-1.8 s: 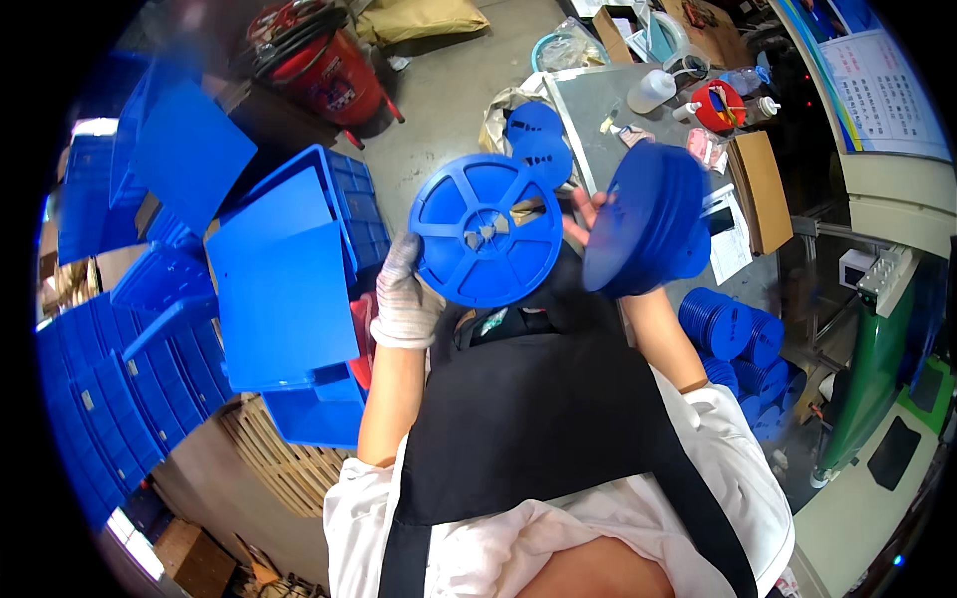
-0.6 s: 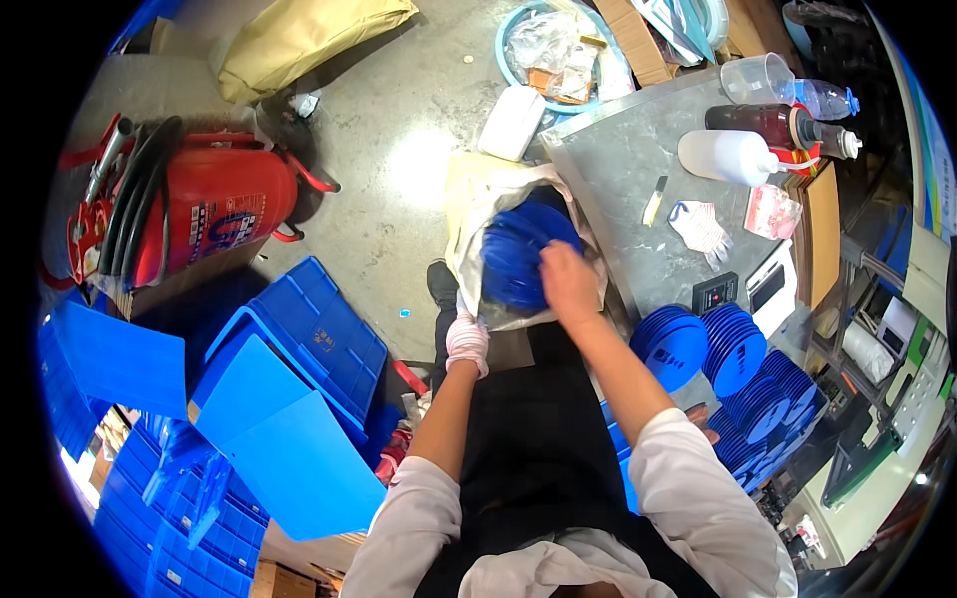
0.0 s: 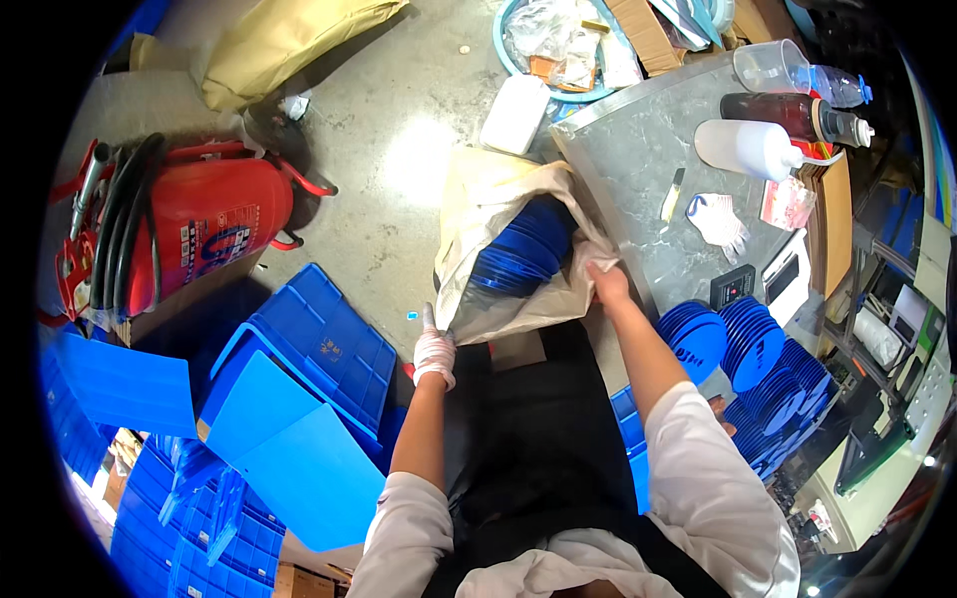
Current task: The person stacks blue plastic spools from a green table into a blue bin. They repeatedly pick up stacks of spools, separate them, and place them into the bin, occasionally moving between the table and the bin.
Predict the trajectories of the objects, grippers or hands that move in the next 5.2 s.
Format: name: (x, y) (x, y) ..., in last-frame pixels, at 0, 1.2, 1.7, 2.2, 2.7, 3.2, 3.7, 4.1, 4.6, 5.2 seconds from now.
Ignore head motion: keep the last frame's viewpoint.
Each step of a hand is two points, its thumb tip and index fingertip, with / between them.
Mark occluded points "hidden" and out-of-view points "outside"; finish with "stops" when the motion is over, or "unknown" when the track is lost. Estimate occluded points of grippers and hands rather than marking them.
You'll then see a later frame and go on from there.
beige woven sack: (505, 242) (510, 258) (539, 198) hidden hidden hidden hidden hidden hidden hidden
left hand: (443, 336)/(421, 307) (319, 401)/(308, 383) (293, 354)/(290, 334) (193, 89)/(204, 85) unknown
right hand: (574, 272)/(589, 275) (560, 301)/(560, 286) (546, 278)/(553, 272) outside outside unknown

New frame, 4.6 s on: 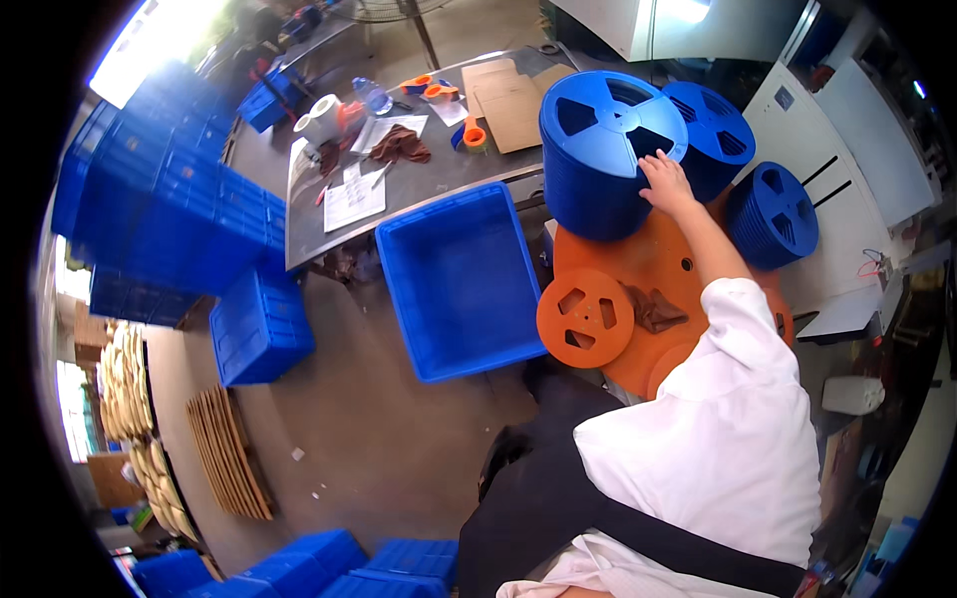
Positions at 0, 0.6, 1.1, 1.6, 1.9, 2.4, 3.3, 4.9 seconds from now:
stack of large blue spool discs: (613, 127) (615, 125) (630, 133) (630, 148) (590, 125) (410, 248) (451, 266) (431, 280)
bunch of large blue spool discs: hidden hidden hidden hidden hidden hidden (368, 252) (402, 264)
left hand: (483, 513)/(475, 503) (409, 397)/(403, 385) (400, 432)/(394, 422) (404, 426)/(400, 416) (387, 365)/(386, 351) (338, 298)/(333, 267) (333, 314)/(339, 307) (376, 343)/(384, 322)
right hand: (646, 191)/(643, 159) (654, 195)/(642, 168) (649, 217)/(650, 202) (624, 229)/(637, 218) (553, 202)/(567, 203) (509, 257)/(488, 271) (498, 238)/(476, 246) (469, 189)/(443, 200)

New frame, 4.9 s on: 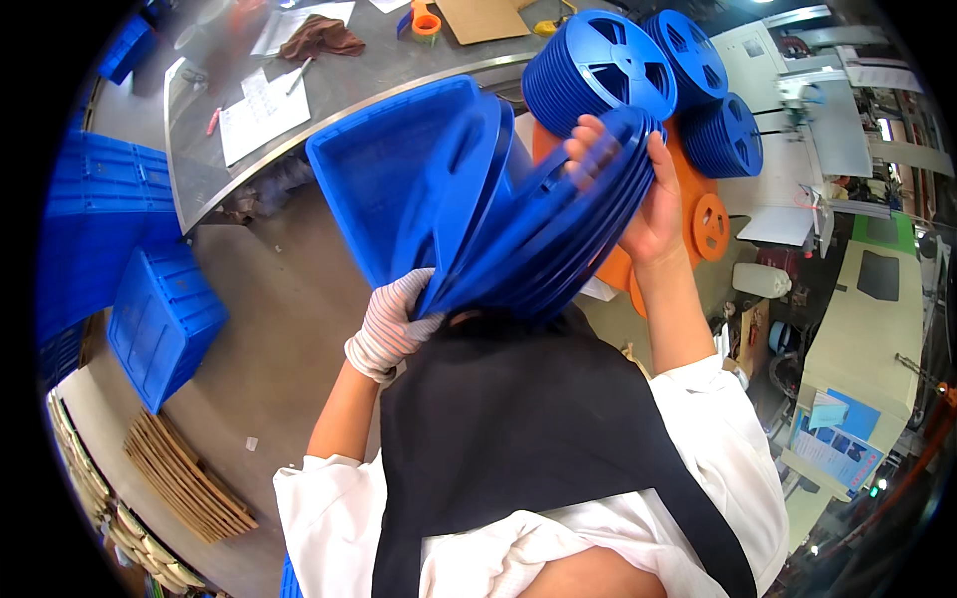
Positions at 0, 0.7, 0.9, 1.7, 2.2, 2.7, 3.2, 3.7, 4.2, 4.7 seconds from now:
stack of large blue spool discs: (561, 224) (578, 216) (577, 194) (544, 201) (563, 208) (538, 199) (562, 224) (590, 184) (569, 174) (536, 212)
bunch of large blue spool discs: (456, 194) (346, 242) (337, 236) (388, 195) (420, 206) (443, 221) (365, 248) (357, 237) (324, 249) (360, 218)
left hand: (441, 313)/(443, 280) (291, 333)/(296, 311) (290, 320)/(303, 293) (441, 308)/(433, 273) (448, 312)/(450, 289) (459, 317)/(447, 283) (309, 323)/(314, 310) (292, 331)/(299, 316) (345, 286)/(332, 274) (422, 318)/(393, 273)
right hand: (655, 129)/(592, 124) (655, 191)/(628, 197) (700, 212)/(664, 212) (706, 209)/(663, 229) (709, 224)/(658, 253) (596, 99)/(526, 130) (619, 178)/(593, 195) (709, 212)/(669, 216) (735, 221)/(700, 229) (690, 185)/(653, 197)

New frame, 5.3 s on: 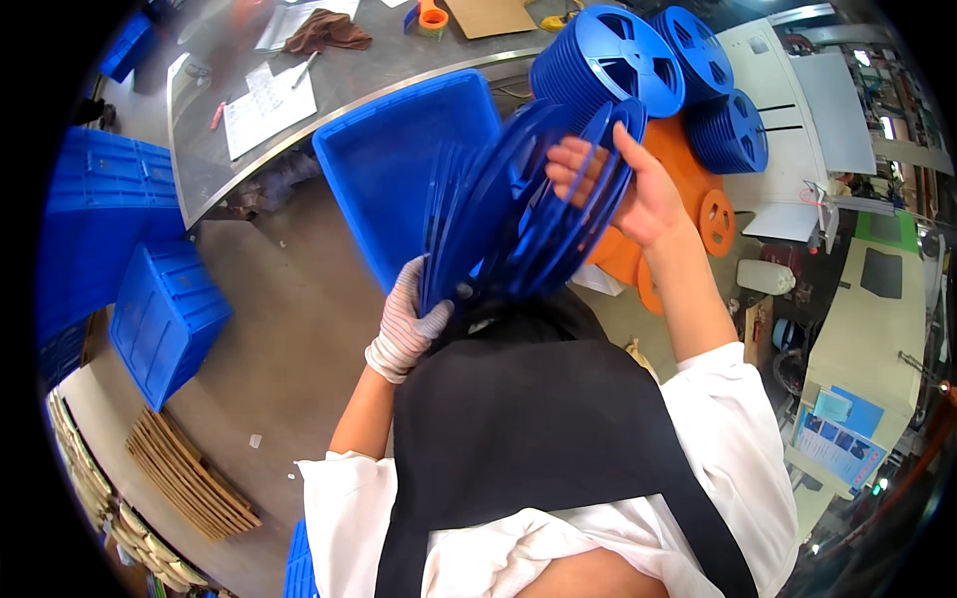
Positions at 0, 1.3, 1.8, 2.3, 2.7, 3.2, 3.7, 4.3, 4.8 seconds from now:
stack of large blue spool discs: (571, 206) (579, 181) (519, 227) (543, 239) (554, 183) (539, 214) (563, 159) (559, 169) (456, 196)
bunch of large blue spool discs: (464, 224) (340, 293) (371, 222) (447, 255) (370, 237) (327, 259) (341, 271) (370, 242) hidden
left hand: (452, 307)/(444, 258) (342, 293)/(320, 280) (421, 311)/(379, 259) (469, 342)/(448, 276) (326, 280)/(328, 254) (266, 364)/(279, 345) (287, 343)/(288, 320) (354, 273)/(331, 250) (440, 248)/(397, 221)
right hand: (622, 123)/(569, 142) (738, 212)/(712, 226) (634, 143)/(594, 157) (624, 147)/(574, 152) (603, 166)/(571, 189) (613, 192)/(589, 204) (670, 197)/(660, 209) (673, 167)/(625, 167) (425, 228)/(438, 221)

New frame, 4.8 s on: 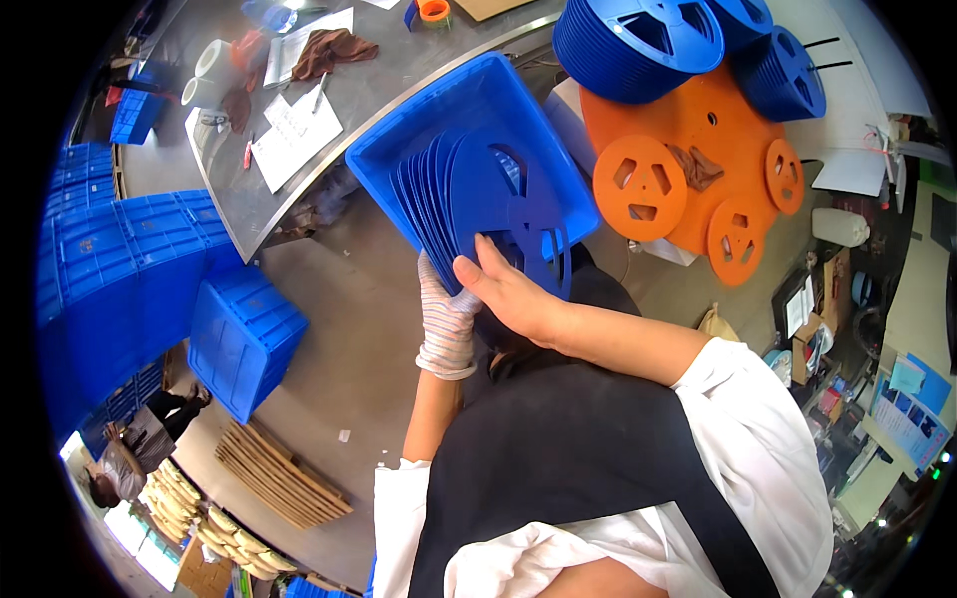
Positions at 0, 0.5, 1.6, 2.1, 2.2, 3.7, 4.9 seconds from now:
stack of large blue spool discs: (481, 221) (416, 229) (525, 169) (538, 168) (527, 163) stops
stack of large blue spool discs: (640, 37) (640, 37) (640, 37) (640, 37) (640, 37) (627, 165) (582, 237)
left hand: (482, 268)/(438, 237) (339, 329)/(342, 305) (519, 187)/(502, 187) (532, 190)/(518, 191) (532, 191)/(519, 191) (447, 271)/(436, 260) (466, 334)/(487, 311)
right hand: (455, 259)/(479, 234) (649, 173)/(623, 175) (646, 255)/(634, 259) (655, 213)/(646, 210) (666, 167)/(666, 149) (725, 159)/(689, 154) (727, 210)/(675, 190)

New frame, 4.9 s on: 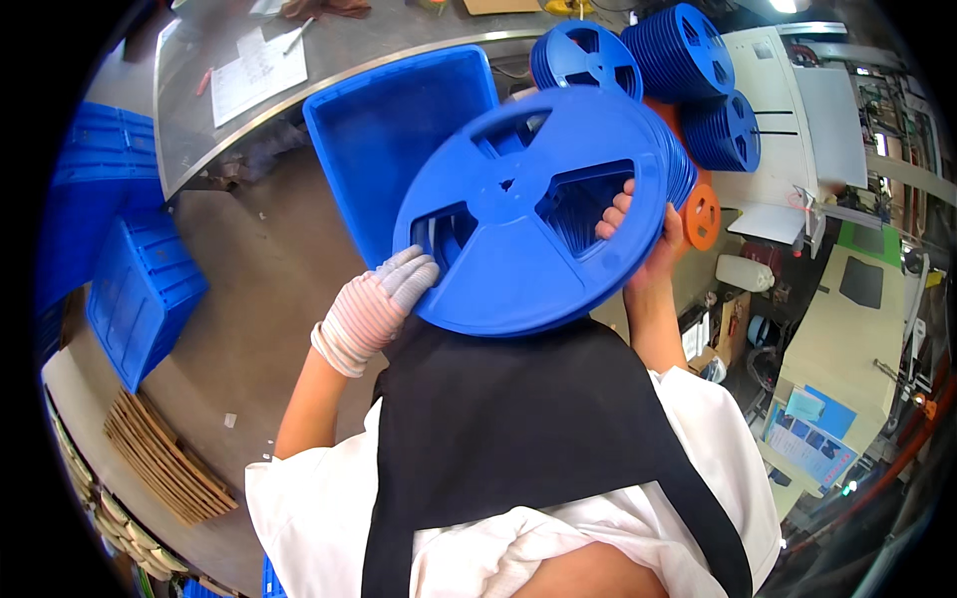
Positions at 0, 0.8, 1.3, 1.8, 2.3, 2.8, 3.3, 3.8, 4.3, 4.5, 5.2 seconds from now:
stack of large blue spool discs: (538, 209) (555, 202) (539, 198) (571, 203) (560, 189) (558, 186) (544, 184) (576, 202) (572, 213) (568, 207) (548, 196)
bunch of large blue spool discs: hidden (307, 175) (349, 170) (453, 178) (328, 210) (300, 210) (335, 182) (472, 174) (337, 208) (331, 219) (303, 213)
left hand: (405, 289)/(432, 266) (280, 306)/(281, 280) (402, 286)/(391, 257) (425, 285)/(429, 252) (255, 285)/(270, 275) (236, 312)/(250, 292) (416, 283)/(402, 245) (440, 275)/(446, 245) (259, 289)/(273, 279) (259, 314)/(270, 301) (355, 291)/(322, 254)
right hand: (672, 205)/(630, 183) (676, 220)/(643, 196) (692, 224)/(657, 204) (669, 185)/(629, 164) (674, 212)/(644, 186) (679, 213)/(650, 194) (690, 194)/(654, 180) (668, 171)/(615, 145) (659, 196)/(633, 189) (663, 199)/(637, 187) (685, 198)/(651, 183)

